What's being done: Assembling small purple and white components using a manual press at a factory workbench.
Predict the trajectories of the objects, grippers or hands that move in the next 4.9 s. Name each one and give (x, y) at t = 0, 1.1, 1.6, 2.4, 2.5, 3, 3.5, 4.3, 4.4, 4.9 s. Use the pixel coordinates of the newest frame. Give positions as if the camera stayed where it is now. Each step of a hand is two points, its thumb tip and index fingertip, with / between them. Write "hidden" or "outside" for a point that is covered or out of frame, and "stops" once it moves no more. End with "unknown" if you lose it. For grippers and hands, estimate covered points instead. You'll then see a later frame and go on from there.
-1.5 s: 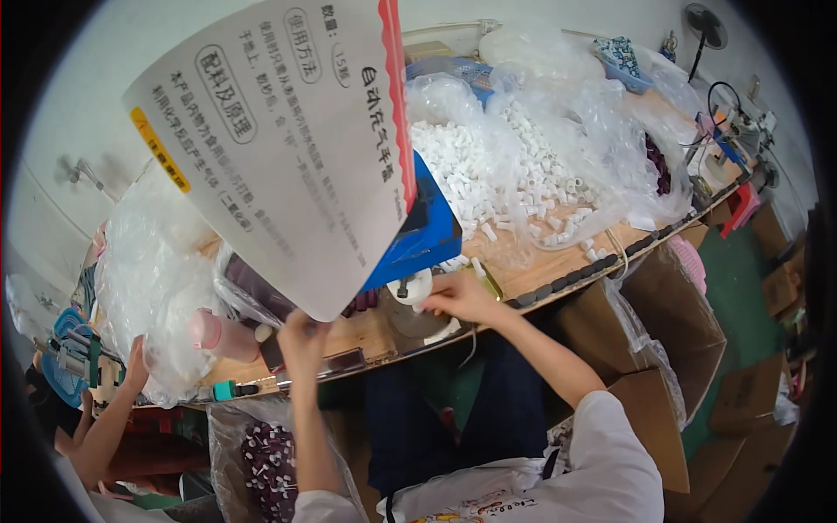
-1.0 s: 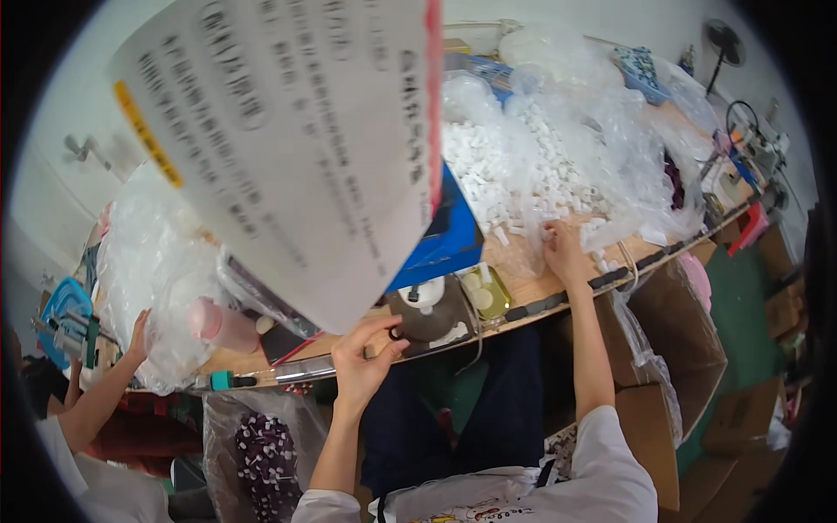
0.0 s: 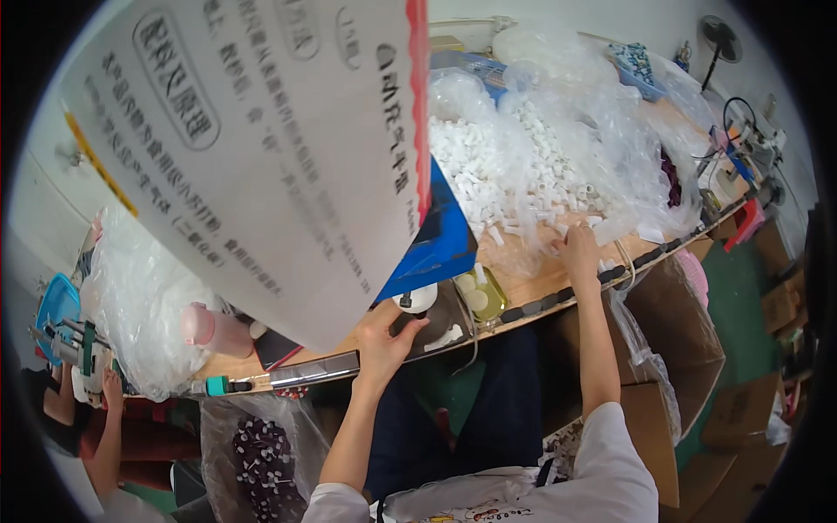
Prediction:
purple tube: (399, 323) (402, 320) (368, 317) (521, 433) (491, 419) (393, 361) (406, 339) (397, 319) (402, 321) (404, 323)
left hand: (424, 319)/(414, 303) (424, 314)/(416, 300) (400, 305)/(393, 301) (527, 442)/(525, 428) (497, 426)/(496, 414) (408, 372)/(399, 353) (414, 349)/(405, 324) (422, 317)/(409, 306) stops
right hand: (556, 243)/(568, 241) (472, 284)/(469, 269) (523, 250)/(514, 244) (479, 273)/(488, 269) (480, 269)/(487, 266) (426, 313)/(427, 302) (434, 305)/(432, 294) (445, 289)/(441, 282) (430, 298)/(425, 288) (471, 277)/(472, 266)

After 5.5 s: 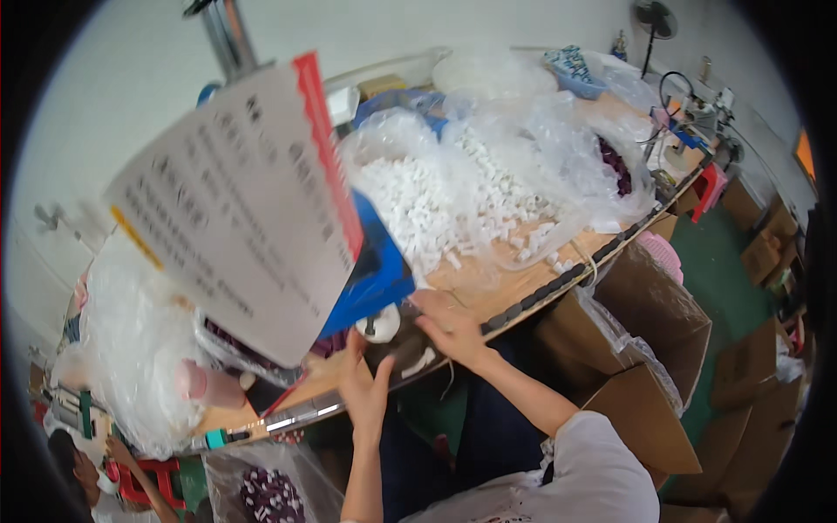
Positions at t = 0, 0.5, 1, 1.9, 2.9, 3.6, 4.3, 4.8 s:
clear plastic bag of white caps: (504, 186) (512, 196) (508, 205) stops
purple tube: hidden hidden hidden hidden hidden (359, 335) (381, 353) (379, 375)
left hand: (387, 359)/(358, 337) (347, 406)/(340, 393) (299, 372)/(293, 364) (401, 334)/(391, 325) (327, 355)/(308, 344) (369, 343)/(357, 325) (401, 342)/(385, 334) (391, 375)/(372, 356)
right hand: (435, 310)/(427, 300) (486, 164)/(485, 160) (479, 208)/(482, 210) (430, 281)/(436, 274) (398, 346)/(387, 340) (430, 314)/(423, 304) (554, 324)/(557, 312) (504, 285)/(495, 272)

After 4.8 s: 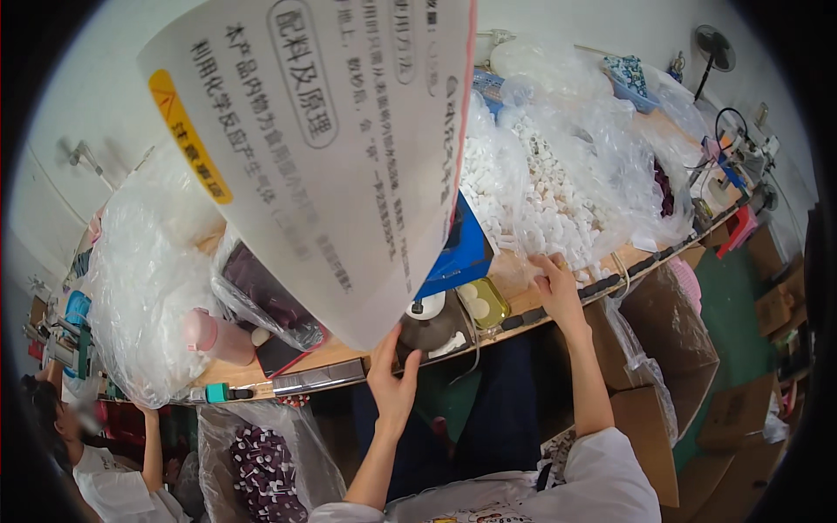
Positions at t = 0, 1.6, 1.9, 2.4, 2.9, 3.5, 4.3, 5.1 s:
purple tube: (403, 350) hidden hidden (331, 375) hidden hidden hidden hidden
purple tube: hidden hidden hidden hidden hidden (368, 337) (409, 327) (389, 341)
white cap: hidden hidden hidden hidden hidden hidden (443, 311) (408, 325)
left hand: (415, 351)/(399, 330) (435, 325)/(427, 308) (435, 327)/(424, 310) (341, 382)/(327, 370) (349, 320)/(357, 302) (363, 313)/(363, 304) (432, 325)/(424, 306) (431, 334)/(409, 305)
right hand: (540, 279)/(534, 264) (485, 251)/(487, 241) (443, 296)/(444, 286) (440, 306)/(441, 298) (430, 321)/(424, 311) (525, 273)/(529, 271) (459, 311)/(457, 298) (476, 247)/(481, 243)

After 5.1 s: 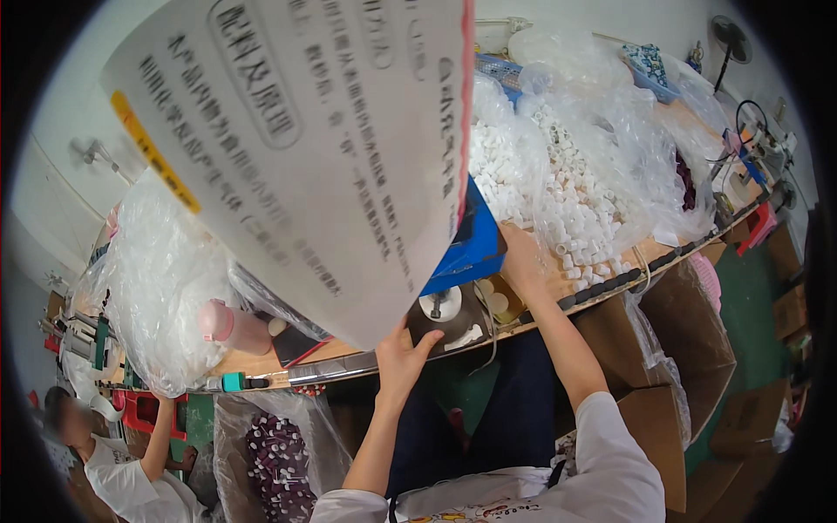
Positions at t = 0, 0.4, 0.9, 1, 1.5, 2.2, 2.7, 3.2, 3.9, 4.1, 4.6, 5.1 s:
purple tube: hidden hidden (387, 316) (385, 320) (407, 306) (418, 317) (426, 323) (429, 329) hidden hidden hidden hidden
white cap: (422, 318) (401, 326) hidden hidden hidden hidden hidden hidden hidden hidden hidden hidden
white cap: hidden hidden hidden hidden hidden (500, 301) (448, 303) hidden hidden hidden hidden hidden
left hand: (445, 328)/(423, 298) (399, 353)/(387, 331) (392, 316)/(379, 310) (401, 319)/(390, 311) (419, 305)/(409, 288) (443, 314)/(434, 297) (444, 321)/(436, 306) (448, 325)/(429, 301) (298, 393)/(276, 379) (365, 299)/(357, 293) (435, 312)/(428, 300) (443, 316)/(431, 301)
right hand: (492, 240)/(497, 236) (490, 238)/(493, 233) (446, 304)/(445, 289) (439, 315)/(435, 299) (549, 274)/(557, 265) (501, 300)/(501, 294) (450, 314)/(438, 302) (495, 244)/(495, 232) (446, 307)/(442, 294) (435, 313)/(434, 301) (571, 274)/(567, 264) (512, 299)/(512, 293)

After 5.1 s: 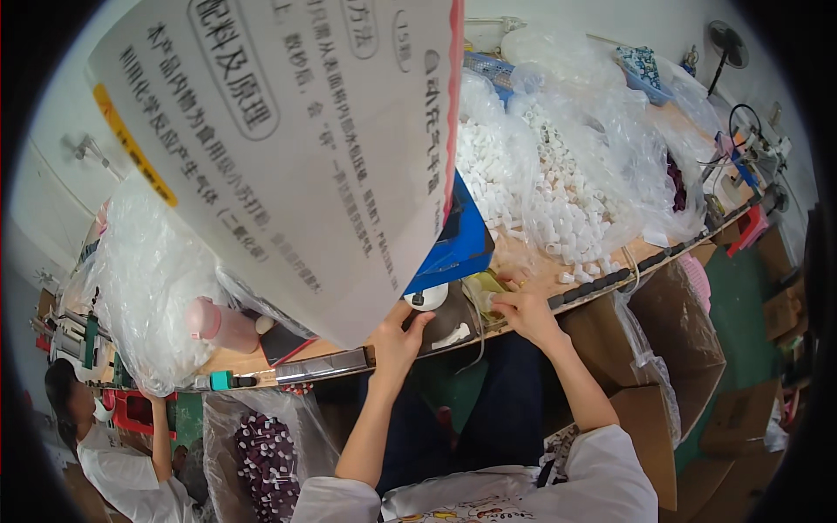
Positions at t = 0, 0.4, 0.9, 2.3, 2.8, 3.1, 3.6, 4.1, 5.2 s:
purple tube: hidden hidden hidden hidden hidden hidden (391, 324) (418, 322) hidden
left hand: (431, 314)/(419, 299) (427, 314)/(422, 299) (432, 313)/(426, 290) (426, 309)/(412, 290) (323, 318)/(312, 310) (353, 300)/(343, 286) (404, 336)/(402, 313) (432, 314)/(421, 304) (432, 316)/(420, 305)
right hand: (501, 297)/(500, 291) (443, 306)/(433, 297) (494, 251)/(484, 234) (464, 275)/(464, 265) (425, 307)/(430, 298) (431, 311)/(431, 298) (538, 281)/(537, 277) (461, 291)/(460, 278) (480, 238)/(478, 227)

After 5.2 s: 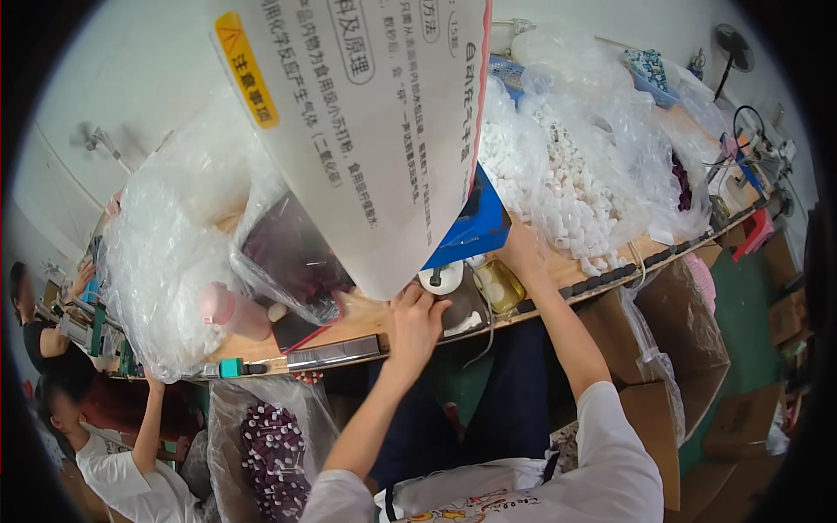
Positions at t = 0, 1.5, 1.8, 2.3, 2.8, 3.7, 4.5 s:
purple tube: hidden hidden (401, 298) (434, 310) (430, 309) (432, 306) hidden
white cap: hidden hidden hidden (572, 256) (502, 293) hidden hidden
left hand: (449, 305)/(437, 294) (374, 272)/(365, 265) (415, 302)/(408, 288) (451, 303)/(440, 293) (450, 306)/(439, 294) (453, 312)/(440, 293) (365, 368)/(355, 350)
right hand: (496, 232)/(493, 221) (443, 303)/(442, 290) (571, 246)/(574, 231) (572, 247)/(571, 240) (504, 293)/(505, 286) (492, 239)/(489, 230) (469, 270)/(470, 260)

